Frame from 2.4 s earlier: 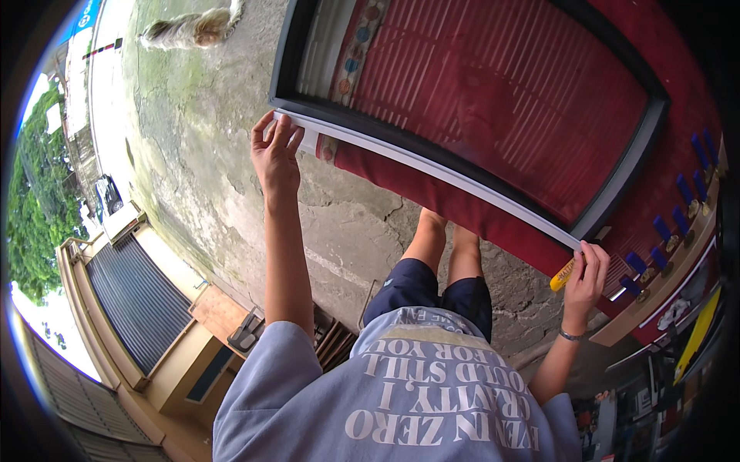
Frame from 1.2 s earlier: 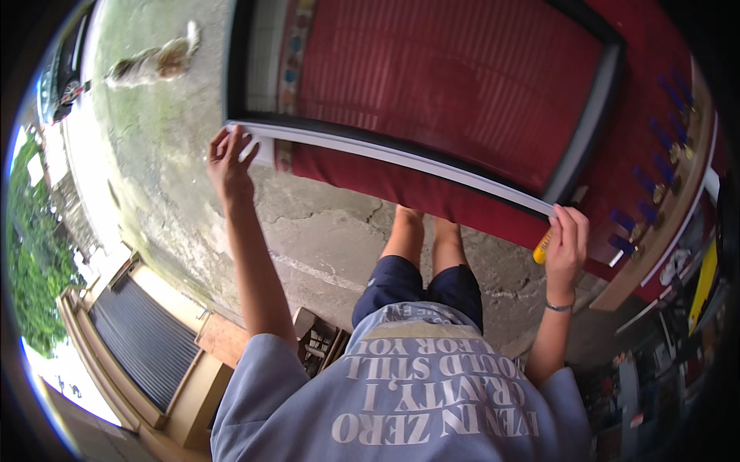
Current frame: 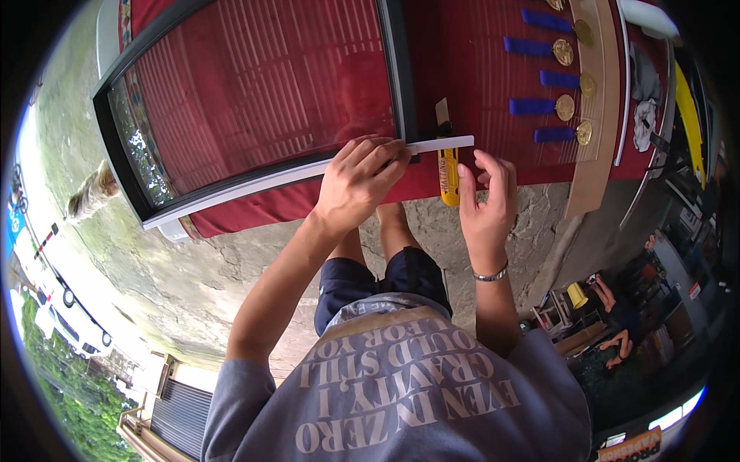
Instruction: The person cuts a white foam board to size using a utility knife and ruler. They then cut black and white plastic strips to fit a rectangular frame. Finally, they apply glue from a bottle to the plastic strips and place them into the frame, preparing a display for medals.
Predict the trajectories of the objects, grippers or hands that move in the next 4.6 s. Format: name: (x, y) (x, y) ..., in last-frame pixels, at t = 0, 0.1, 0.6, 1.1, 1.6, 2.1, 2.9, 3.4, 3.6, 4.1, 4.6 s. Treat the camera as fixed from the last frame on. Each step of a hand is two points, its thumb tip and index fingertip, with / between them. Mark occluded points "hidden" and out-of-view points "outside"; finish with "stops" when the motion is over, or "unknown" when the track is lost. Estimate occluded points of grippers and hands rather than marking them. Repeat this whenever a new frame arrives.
yellow utility knife: (447, 169) (447, 169) (475, 212) (424, 185) (424, 190) (427, 187) (424, 192) (460, 132) (450, 127) (448, 121) (448, 121)
black and white plastic strip: (303, 173) (304, 173) (306, 172) (305, 172) (302, 173) (300, 172) (299, 173) (277, 196) (264, 320) (324, 446) outside
white plastic strip: hidden hidden hidden hidden hidden hidden hidden hidden hidden (351, 306) (666, 304)
left hand: (396, 168)/(404, 155) (395, 166)/(402, 155) (399, 162)/(403, 155) (398, 166)/(402, 154) (400, 166)/(405, 156) (402, 172)/(406, 157) (404, 164)/(407, 155) (391, 188)/(405, 167) (405, 286)/(418, 291) unknown
right hand: (456, 168)/(472, 151) (454, 177)/(472, 164) (456, 227)/(479, 204) (415, 196)/(430, 171) (416, 198)/(428, 174) (417, 195)/(429, 170) (414, 200)/(427, 178) (451, 152)/(482, 126) (439, 193)/(462, 154) (372, 336)/(366, 300) (593, 391)/(608, 361)

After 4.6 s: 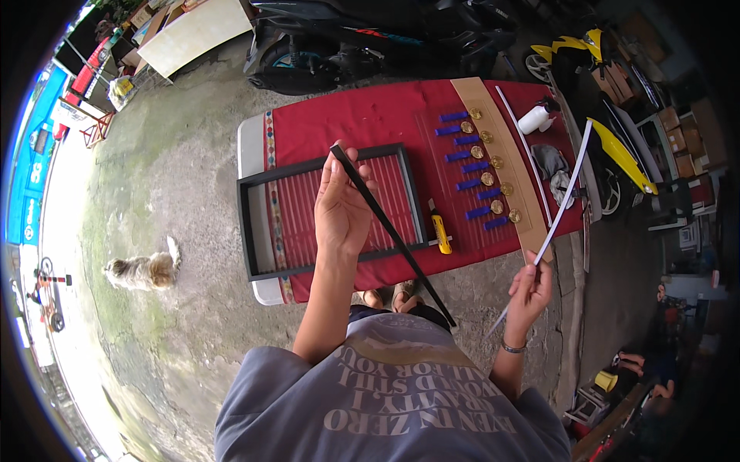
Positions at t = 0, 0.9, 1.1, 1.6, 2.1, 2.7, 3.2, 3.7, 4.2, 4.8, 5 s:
black and white plastic strip: (393, 234) (472, 229) (506, 233) (501, 196) (547, 177) (436, 207) (422, 203) (446, 197) (449, 211) (452, 228) (452, 228)
white plastic strip: (554, 229) (537, 190) (531, 193) (540, 209) stops
small white glue bottle: hidden (546, 125) (546, 125) (546, 125) (546, 125) (540, 128) (552, 138) (554, 184) (501, 263) (484, 348) (492, 345)
left hand: (332, 166)/(339, 144) (425, 164)/(430, 148) (451, 156)/(460, 149) (432, 151)/(446, 139) (510, 224)/(498, 214) (446, 226)/(456, 227) (449, 245)/(435, 246) (478, 236)/(466, 229) (502, 270)/(496, 258) (497, 342)/(491, 334) (501, 343)/(493, 336)
right hand: (529, 267)/(526, 254) (538, 217)/(542, 216) (538, 204)/(544, 201) (547, 227)/(544, 225) (565, 173)/(566, 160) (527, 129)/(534, 127) (547, 133)/(550, 138) (545, 187)/(544, 180) (510, 245)/(514, 238) (499, 332)/(512, 325) (507, 332)/(520, 329)

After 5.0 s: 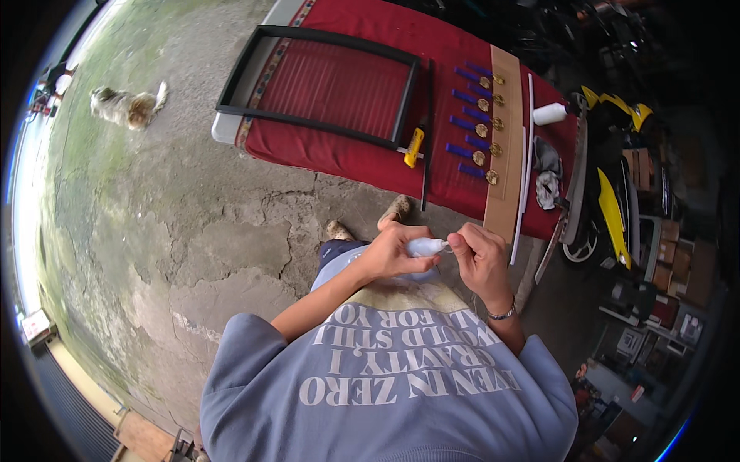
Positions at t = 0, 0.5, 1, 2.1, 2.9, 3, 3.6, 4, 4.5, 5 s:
small white glue bottle: (425, 246) (460, 252) hidden hidden hidden hidden hidden hidden hidden hidden
left hand: (434, 263)/(428, 252) (469, 261)/(470, 249) (501, 240)/(501, 233) (487, 288)/(487, 282) (476, 319)/(473, 310) (476, 318)/(473, 310) (477, 313)/(474, 304) (475, 316)/(472, 307) (478, 316)/(473, 307) (481, 310)/(479, 303)
right hand: (449, 237)/(464, 246) (483, 240)/(493, 252) (508, 225)/(517, 238) (495, 280)/(501, 282) (484, 314)/(497, 316) (485, 315)/(497, 317) (488, 307)/(498, 312) (484, 315)/(498, 315) (486, 316)/(498, 315) (489, 308)/(497, 309)

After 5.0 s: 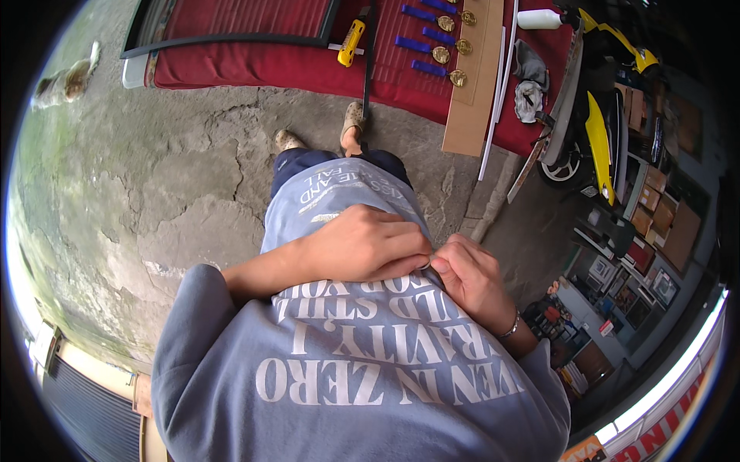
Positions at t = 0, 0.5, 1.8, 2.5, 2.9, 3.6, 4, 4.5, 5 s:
small white glue bottle: hidden hidden (394, 232) (409, 228) (411, 228) (379, 208) (380, 192) (388, 173) (409, 149)
left hand: (419, 265)/(417, 255) (413, 274)/(413, 263) (411, 235)/(417, 238) (425, 232)/(425, 225) (424, 232)/(427, 220) (415, 211)/(417, 210) (409, 194)/(409, 195) (408, 177)/(409, 176) (413, 140)/(412, 143)
right hand: (431, 262)/(442, 263) (429, 272)/(442, 269) (432, 248)/(445, 240) (441, 232)/(455, 222) (450, 228)/(456, 221) (519, 204)/(513, 193) (543, 209)/(527, 187) (500, 306)/(529, 302) (510, 130)/(506, 133)

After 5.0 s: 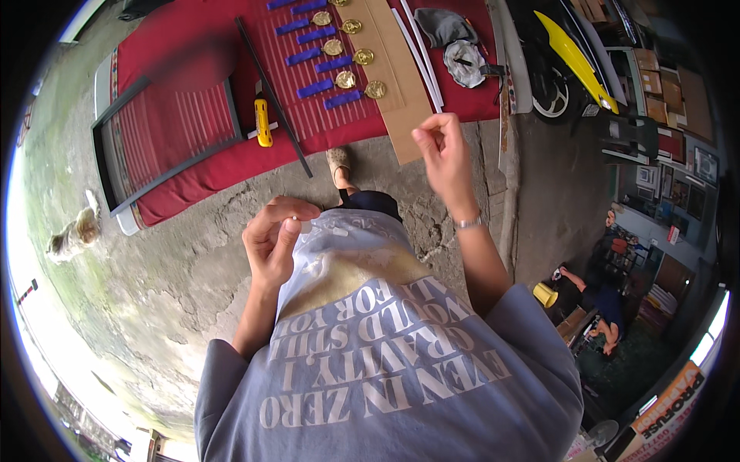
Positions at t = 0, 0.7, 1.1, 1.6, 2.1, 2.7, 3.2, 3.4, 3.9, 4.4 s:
small white glue bottle: (299, 225) (356, 165) (371, 142) (375, 144) (368, 149) (362, 152) (368, 145) (366, 146) (364, 154) (398, 131)
left hand: (296, 218)/(303, 216) (346, 154)/(348, 161) (361, 131)/(364, 135) (366, 133)/(371, 134) (360, 137)/(363, 138) (353, 140)/(353, 143) (357, 134)/(360, 135) (357, 134)/(359, 133) (353, 152)/(357, 148) (375, 137)/(332, 110)
right hand: (420, 128)/(424, 130) (460, 123)/(455, 127) (474, 134)/(469, 141) (483, 121)/(482, 123) (483, 111)/(487, 114) (472, 120)/(471, 123) (509, 111)/(501, 106) (575, 155)/(556, 161) (401, 140)/(381, 124) (410, 138)/(385, 121)

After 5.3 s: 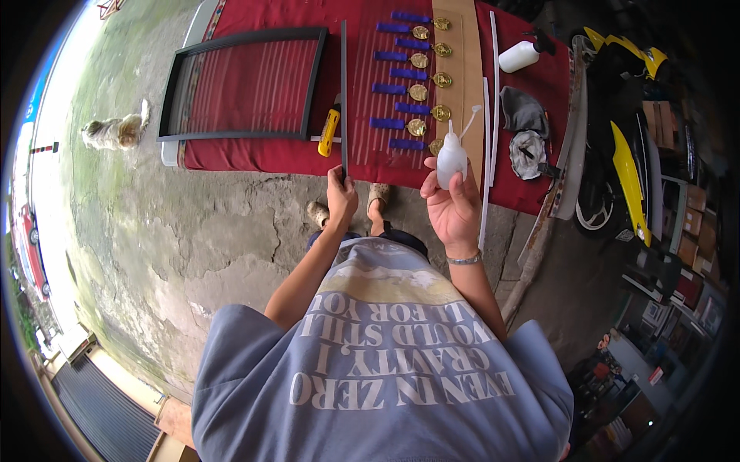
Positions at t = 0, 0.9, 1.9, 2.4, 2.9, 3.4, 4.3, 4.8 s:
black and white plastic strip: (343, 102) (290, 93) (289, 104) (285, 107) (286, 108) (287, 108) (298, 109) (300, 113)
small white glue bottle: (452, 162) (365, 158) (337, 195) (331, 200) (328, 203) (324, 204) (322, 220) (320, 231)
left hand: (348, 175)/(344, 168) (251, 156)/(270, 118) (246, 164)/(265, 129) (249, 164)/(265, 128) (250, 162)/(262, 126) (249, 163)/(263, 125) (253, 168)/(271, 126) (254, 175)/(269, 130)
right hand: (462, 174)/(450, 150) (397, 158)/(359, 148) (351, 203)/(334, 167) (341, 211)/(328, 171) (336, 213)/(322, 180) (327, 219)/(321, 181) (314, 237)/(321, 196) (311, 249)/(320, 208)

